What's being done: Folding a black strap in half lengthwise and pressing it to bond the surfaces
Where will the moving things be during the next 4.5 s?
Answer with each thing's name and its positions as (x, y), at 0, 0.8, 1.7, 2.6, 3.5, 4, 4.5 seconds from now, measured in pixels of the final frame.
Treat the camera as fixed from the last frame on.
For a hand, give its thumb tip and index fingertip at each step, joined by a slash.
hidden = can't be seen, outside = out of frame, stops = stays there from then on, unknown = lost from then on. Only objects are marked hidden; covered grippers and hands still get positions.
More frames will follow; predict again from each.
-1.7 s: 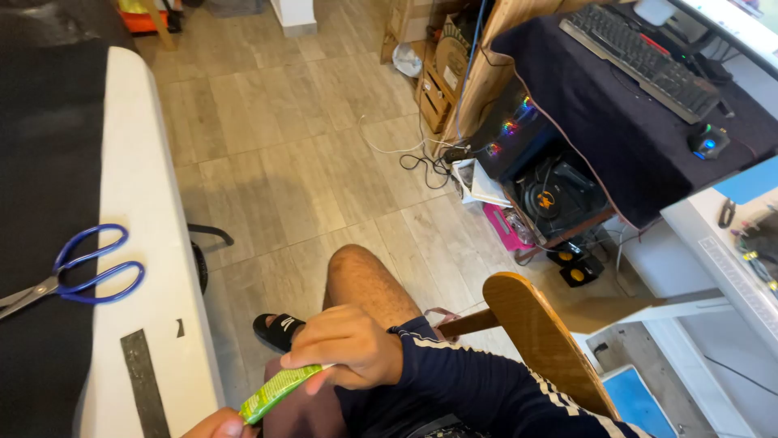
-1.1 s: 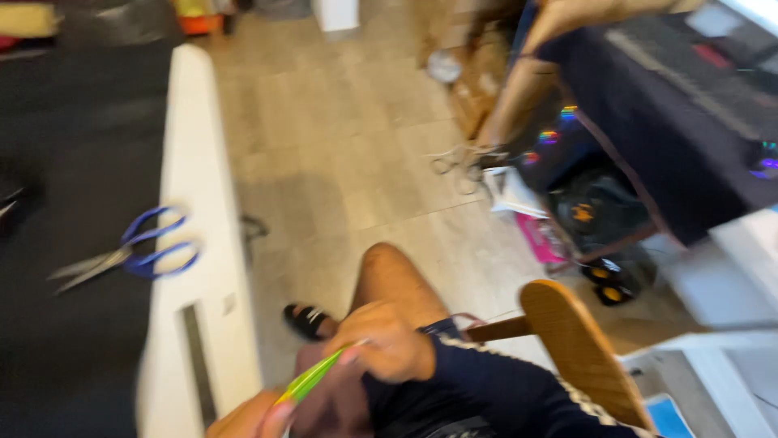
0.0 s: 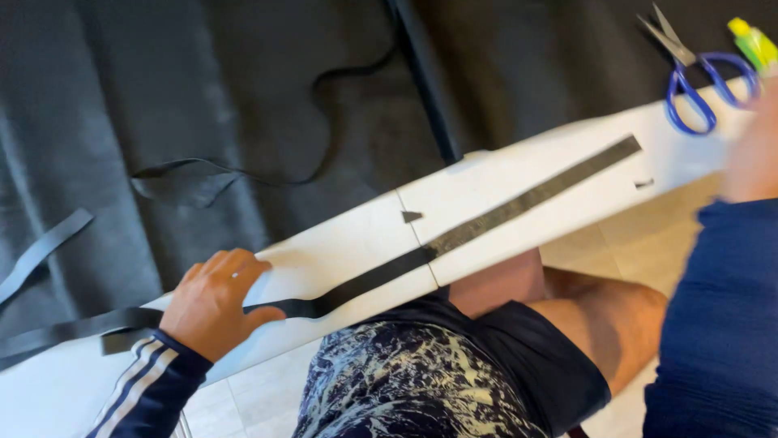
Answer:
long black leather strap: (365, 282) (336, 271) (356, 204) (333, 133) hidden hidden (399, 160)
left hand: (281, 314)/(263, 271) (282, 270)/(278, 266) (248, 36)/(254, 53) outside/(217, 2) unknown
right hand: (740, 76)/(729, 85) (352, 312)/(316, 257) (376, 225)/(365, 217) (463, 205)/(420, 236) (504, 244)/(468, 201) (466, 267)/(484, 221) (494, 269)/(475, 262)

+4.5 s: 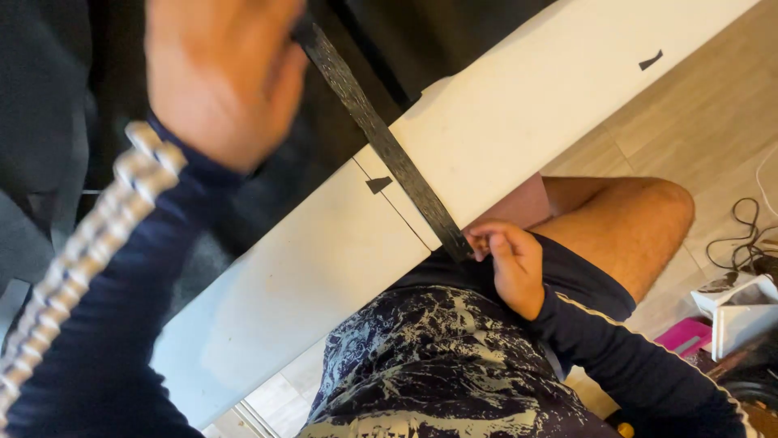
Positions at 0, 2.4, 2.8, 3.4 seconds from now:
long black leather strap: (371, 124) hidden (353, 131) (353, 131)
right hand: (496, 238)/(474, 231) (458, 244)/(454, 219) (447, 222)/(441, 196) (400, 191)/(391, 155)

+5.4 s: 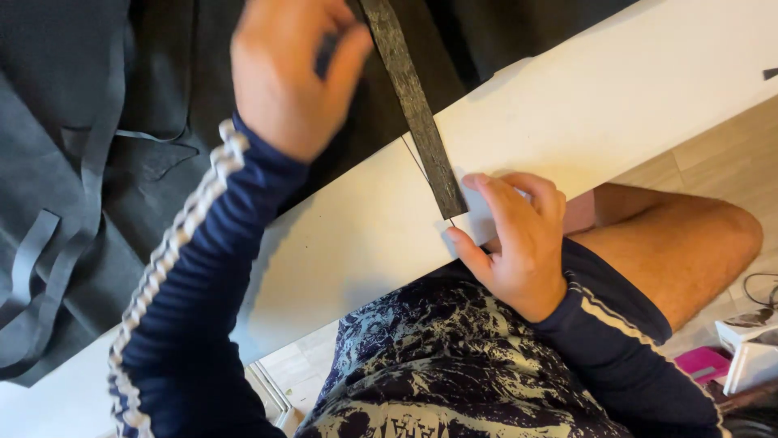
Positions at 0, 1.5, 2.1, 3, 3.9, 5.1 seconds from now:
long black leather strap: (413, 103) (413, 103) (458, 140) (461, 151) (481, 148) (494, 149)
right hand: (448, 225)/(477, 178) (508, 207)/(489, 157) (484, 279)/(528, 233) (485, 238)/(516, 231) (494, 231)/(495, 220) (494, 231)/(493, 237)

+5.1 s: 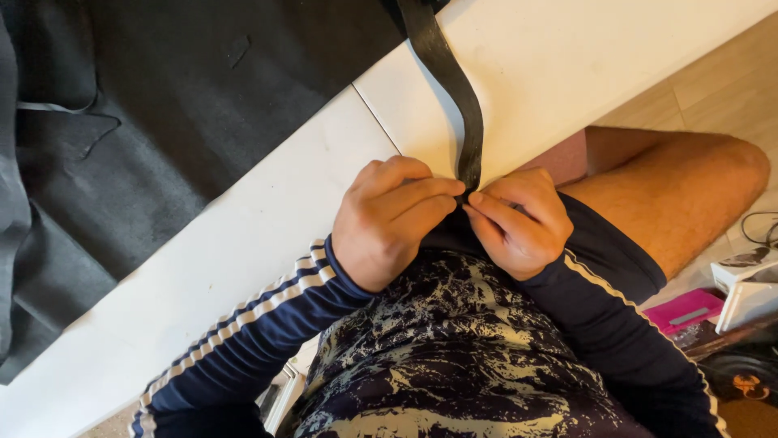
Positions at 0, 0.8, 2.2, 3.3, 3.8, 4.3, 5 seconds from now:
long black leather strap: (459, 92) (451, 92) (485, 67) (455, 83) (456, 82) (455, 88) (456, 91)
left hand: (451, 200)/(457, 204) (478, 215)/(468, 218) (444, 168)/(449, 170) (439, 204)/(453, 192) (433, 208)/(449, 192) (429, 207)/(451, 187) (424, 199)/(452, 184)
right hand: (470, 192)/(469, 199) (471, 195)/(474, 208) (464, 190)/(462, 179) (468, 196)/(463, 196) stops

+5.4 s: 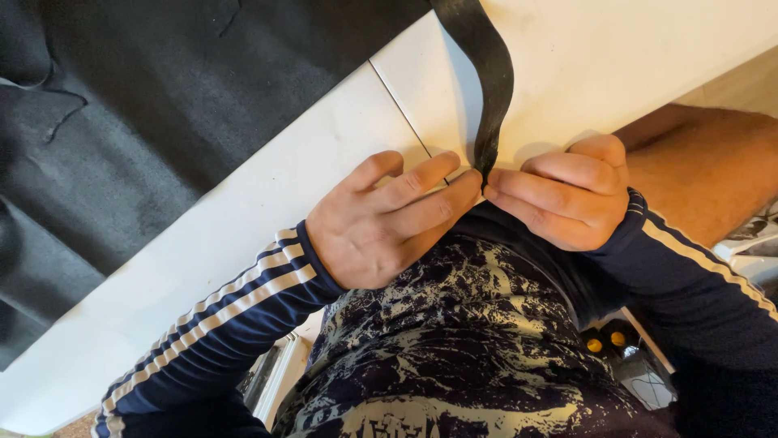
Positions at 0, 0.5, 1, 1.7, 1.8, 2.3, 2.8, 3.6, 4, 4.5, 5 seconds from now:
left hand: (451, 203)/(480, 188) (457, 208)/(473, 193) (453, 216)/(465, 198) (456, 206)/(483, 187) (456, 206)/(483, 187) (459, 205)/(480, 189) (456, 205)/(480, 188) (458, 208)/(481, 186) (459, 207)/(477, 181) (460, 201)/(483, 193) (463, 206)/(479, 188)
right hand: (506, 191)/(489, 190) (503, 197)/(491, 198) (520, 194)/(491, 196) (500, 190)/(495, 185) (500, 194)/(496, 193) (493, 198)/(495, 190) (492, 198)/(497, 188) (500, 188)/(496, 191) (496, 187)/(489, 188) (484, 181)/(499, 164) (506, 193)/(494, 189)

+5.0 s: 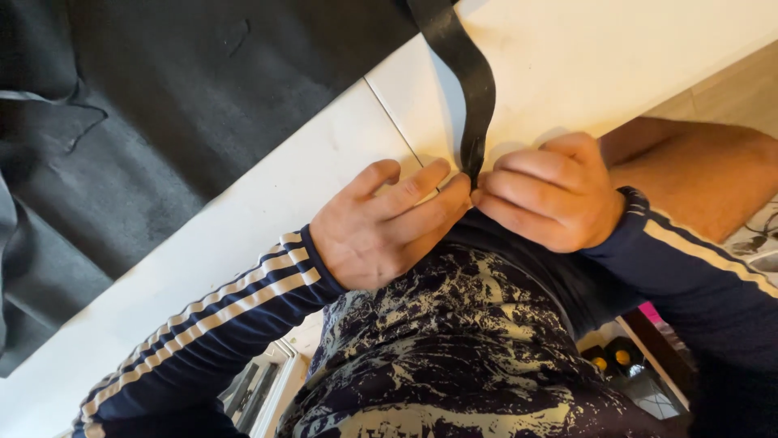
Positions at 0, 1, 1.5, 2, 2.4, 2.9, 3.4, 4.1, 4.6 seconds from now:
long black leather strap: (478, 83) (481, 82) (481, 86) (478, 89) (488, 82) (463, 70) (508, 28) (596, 28) (553, 12)
left hand: (452, 211)/(467, 194) (454, 220)/(471, 198) (453, 211)/(474, 200) (455, 218)/(471, 201) (458, 221)/(471, 202) (493, 232)/(500, 203) (617, 171)/(654, 150) (673, 166)/(726, 155) (656, 151)/(716, 149)
right hand: (492, 198)/(481, 195) (496, 202)/(480, 201) (495, 203)/(480, 200) (496, 199)/(482, 199) (496, 211)/(501, 196) (516, 183)/(522, 179) (587, 169)/(588, 177) (607, 173)/(595, 204) (613, 170)/(598, 201)

